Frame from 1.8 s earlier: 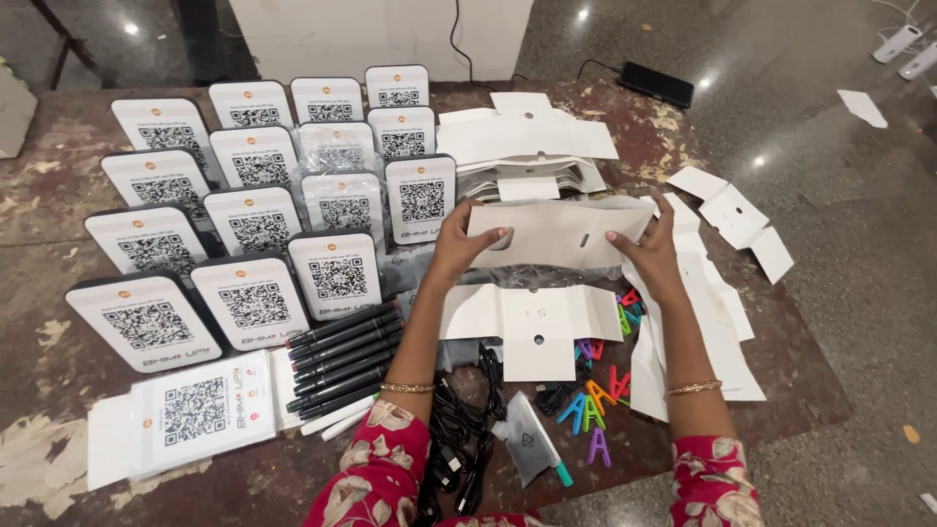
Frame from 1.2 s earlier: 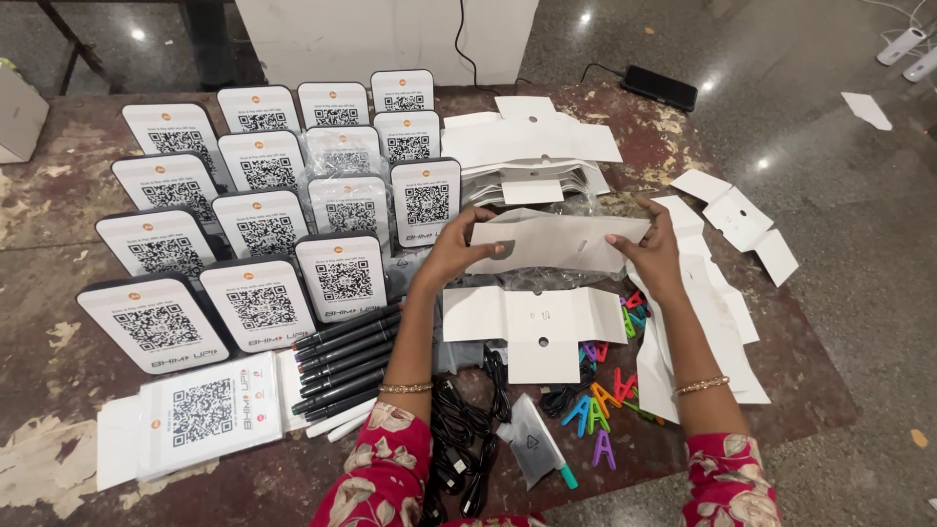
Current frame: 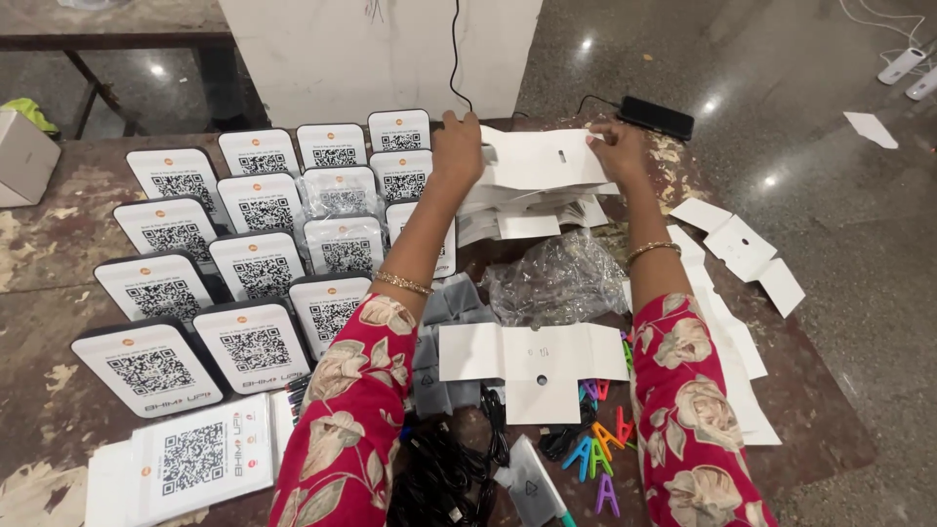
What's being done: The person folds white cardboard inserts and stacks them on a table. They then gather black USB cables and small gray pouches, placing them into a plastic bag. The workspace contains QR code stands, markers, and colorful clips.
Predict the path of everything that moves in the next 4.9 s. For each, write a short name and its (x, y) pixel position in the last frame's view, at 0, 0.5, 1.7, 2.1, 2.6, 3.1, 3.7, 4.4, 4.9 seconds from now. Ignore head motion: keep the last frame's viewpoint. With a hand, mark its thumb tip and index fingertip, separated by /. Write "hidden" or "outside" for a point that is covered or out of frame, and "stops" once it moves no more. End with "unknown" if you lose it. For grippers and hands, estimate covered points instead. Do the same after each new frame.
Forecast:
long white slotted cardboard insert: (536, 158) (522, 165) (522, 173) (522, 173) (522, 173) hidden hidden hidden hidden
white T-shaped cardboard insert: (539, 362) (539, 362) (539, 362) (539, 365) (567, 324) (560, 180) (529, 169) (523, 173) (532, 174)
left hand: (472, 147)/(469, 123) (506, 203)/(501, 161) (538, 303)/(547, 260) (509, 346)/(515, 303) (502, 318)/(509, 260) (529, 168)/(502, 134) (497, 154)/(474, 127) (500, 208)/(484, 146) (523, 231)/(531, 174)
right hand: (588, 143)/(591, 133) (530, 179)/(542, 149) (578, 266)/(579, 228) (577, 366)/(572, 321) (604, 314)/(608, 276) (601, 146)/(597, 144) (551, 138)/(554, 121) (525, 175)/(545, 151) (573, 193)/(597, 155)

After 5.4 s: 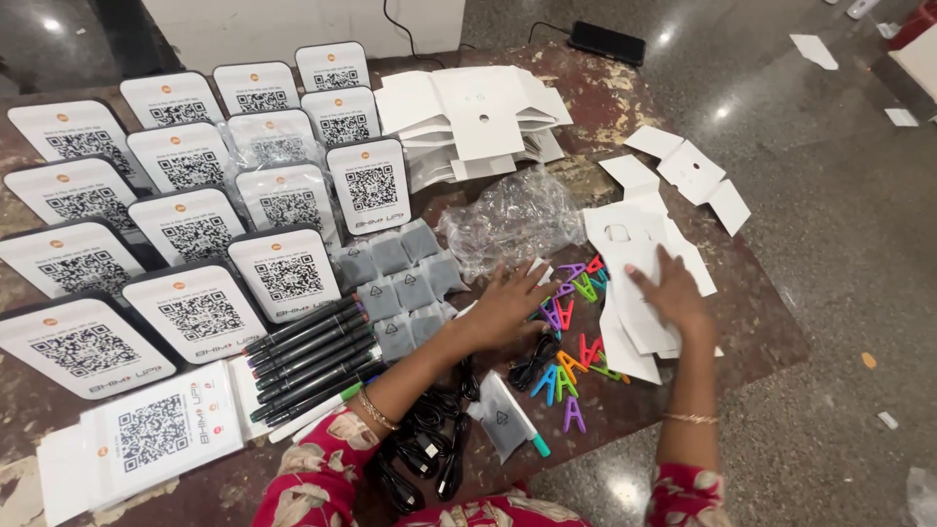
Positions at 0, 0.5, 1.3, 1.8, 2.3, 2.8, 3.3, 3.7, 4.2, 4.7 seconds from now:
bunch of long white cardboard inserts: (641, 281) (602, 295) (641, 291) (663, 277) (575, 297) (549, 287) (555, 291) (559, 292) (573, 299) (585, 205)
white T-shaped cardboard insert: hidden hidden hidden hidden (571, 197) (547, 188) (552, 194) (553, 191) (570, 255) (590, 330)
left hand: (545, 329)/(558, 280) (557, 325)/(560, 290) (559, 343)/(571, 298) (555, 315)/(562, 286) (512, 270)/(525, 259) (526, 281)/(528, 260) (521, 277)/(534, 265) (526, 277)/(532, 264) (536, 285)/(549, 289) (519, 266)/(530, 306)
right hand: (625, 270)/(666, 246) (596, 284)/(630, 253) (639, 298)/(683, 271) (665, 302)/(736, 269) (599, 297)/(634, 263) (563, 297)/(594, 265) (566, 298)/(597, 267) (561, 306)/(604, 280) (584, 310)/(605, 287) (651, 286)/(651, 268)

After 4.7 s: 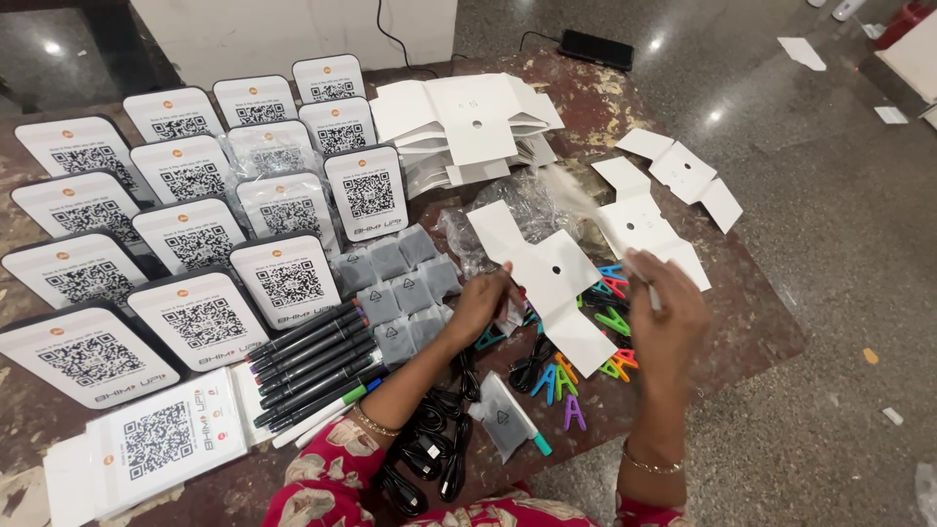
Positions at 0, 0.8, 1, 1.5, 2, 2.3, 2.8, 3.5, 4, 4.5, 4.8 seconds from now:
bunch of long white cardboard inserts: (568, 198) (561, 235) (561, 234) (512, 115) (466, 99) (463, 100) (463, 104) (462, 100) (462, 100) (462, 100) hidden
white T-shaped cardboard insert: (546, 278) (546, 278) (546, 278) (546, 278) (546, 278) (546, 278) (546, 278) (546, 274) (518, 194) (512, 178) (502, 101)
left hand: (508, 262)/(521, 302) (503, 274)/(505, 251) (505, 271)/(507, 248) (463, 143)/(408, 95) (422, 123)/(390, 83) (445, 146)/(437, 105) (443, 153)/(438, 97) (482, 223)/(473, 184) (429, 192)/(463, 185) (441, 176)/(462, 176) (426, 95)/(407, 85)
right hand: (634, 275)/(634, 256) (632, 265)/(664, 233) (657, 251)/(661, 226) (601, 141)/(609, 117) (531, 112)/(536, 100) (522, 105)/(537, 85) (524, 149)/(548, 110) (568, 243)/(565, 223) (516, 259)/(496, 250) (603, 165)/(623, 138) (586, 95)/(596, 71)

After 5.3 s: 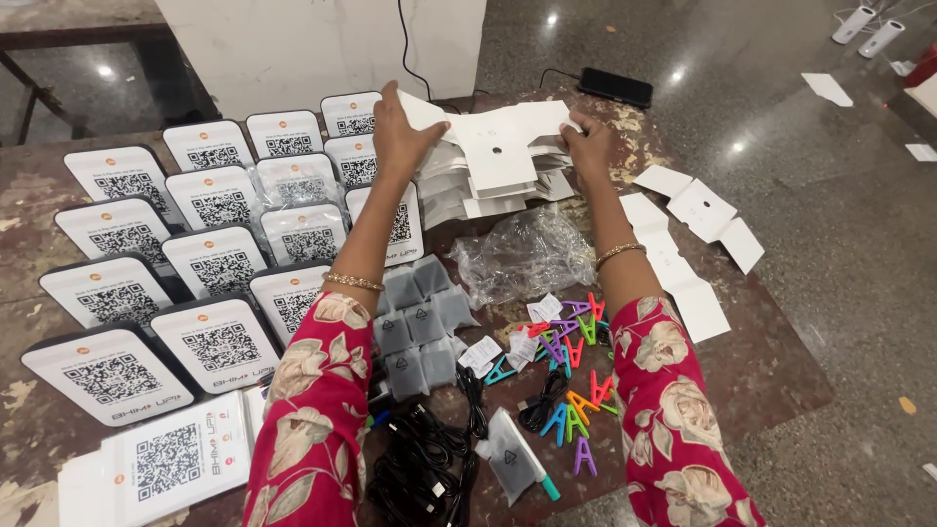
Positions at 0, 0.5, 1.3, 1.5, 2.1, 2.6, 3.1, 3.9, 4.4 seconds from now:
white T-shaped cardboard insert: (703, 209) (703, 209) (699, 203) (701, 205) (697, 206) (669, 188) (597, 263) (512, 139) (505, 130)
left hand: (445, 128)/(389, 83) (443, 138)/(416, 101) (505, 199)/(487, 157) (515, 225)/(499, 180) (530, 258)/(519, 219) (530, 266)/(522, 223) (531, 264)/(507, 213) (444, 139)/(424, 98) (438, 140)/(423, 117)
right hand: (562, 125)/(568, 113) (555, 130)/(559, 125) (665, 213)/(706, 190) (681, 226)/(714, 215) (717, 235)/(714, 225) (728, 213)/(728, 197) (671, 243)/(663, 227) (600, 120)/(599, 109) (579, 126)/(577, 121)

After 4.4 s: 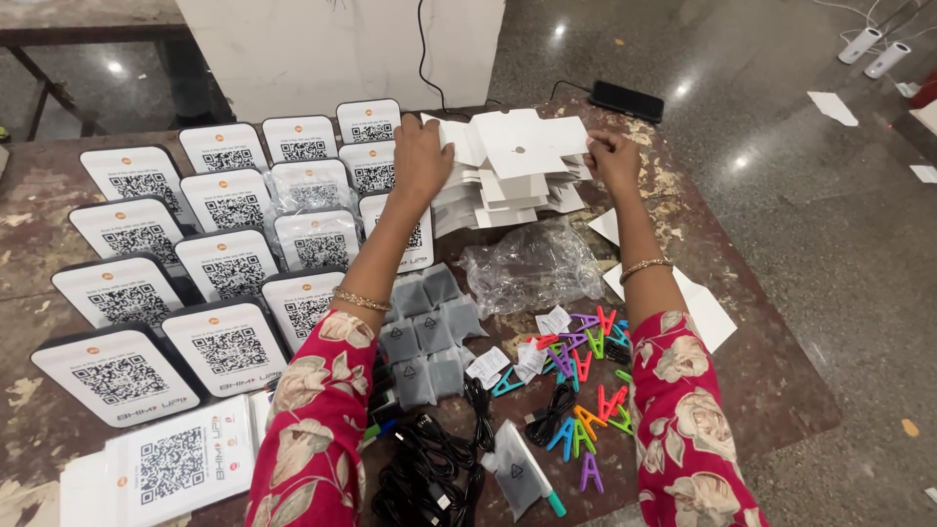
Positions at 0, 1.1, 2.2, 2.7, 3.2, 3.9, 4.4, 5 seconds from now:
white T-shaped cardboard insert: (517, 142) (507, 148) (499, 154) stops
white T-shaped cardboard insert: (678, 287) (678, 287) (678, 287) (678, 287) (678, 287) (639, 292) (634, 298) (552, 322)
left hand: (449, 149)/(435, 126) (435, 143)/(438, 138) (473, 188)/(475, 162) (471, 188)/(471, 163) (470, 194)/(470, 149) (511, 315)/(518, 282) (504, 332)/(516, 303) (451, 276)/(470, 251)
right hand: (590, 140)/(588, 134) (592, 129)/(588, 120) (543, 158)/(548, 141) (541, 162)/(551, 141) (533, 165)/(551, 136) (624, 281)/(662, 239) (647, 270)/(668, 251) (571, 281)/(546, 273)

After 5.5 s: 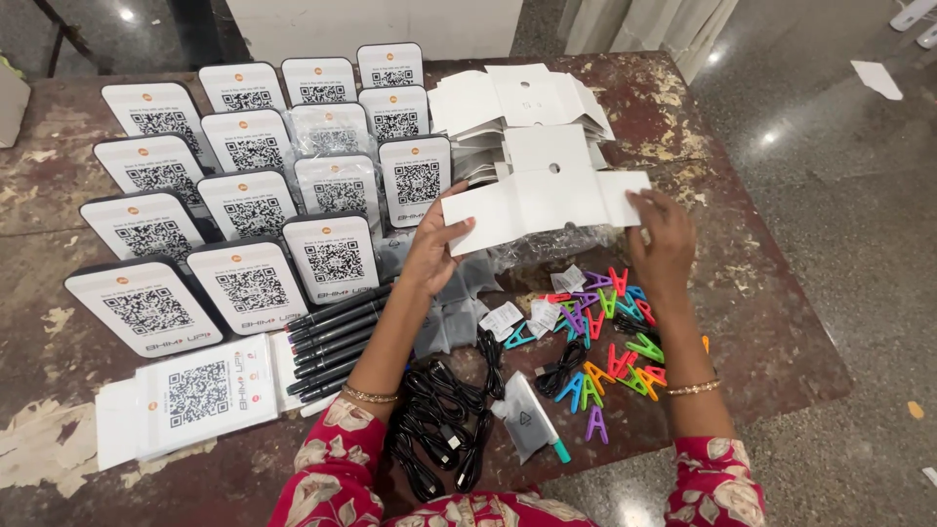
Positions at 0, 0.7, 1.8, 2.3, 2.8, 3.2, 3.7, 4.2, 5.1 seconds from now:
white T-shaped cardboard insert: (556, 190) (528, 83) (525, 83) (522, 85) (538, 70) (550, 43) (546, 98) (538, 98) (533, 109)
left hand: (475, 223)/(467, 185) (462, 102)/(445, 70) (504, 138)/(518, 99) (460, 131)/(492, 89) (455, 80)/(473, 66) outside (483, 87)/(471, 55) (507, 136)/(504, 84) (505, 188)/(519, 131)
right hand: (635, 222)/(631, 193) (611, 117)/(594, 89) (597, 91)/(601, 65) (603, 110)/(606, 88) (631, 82)/(636, 57) (659, 23)/outside (618, 70)/(623, 58) (576, 88)/(590, 70) (573, 126)/(604, 90)

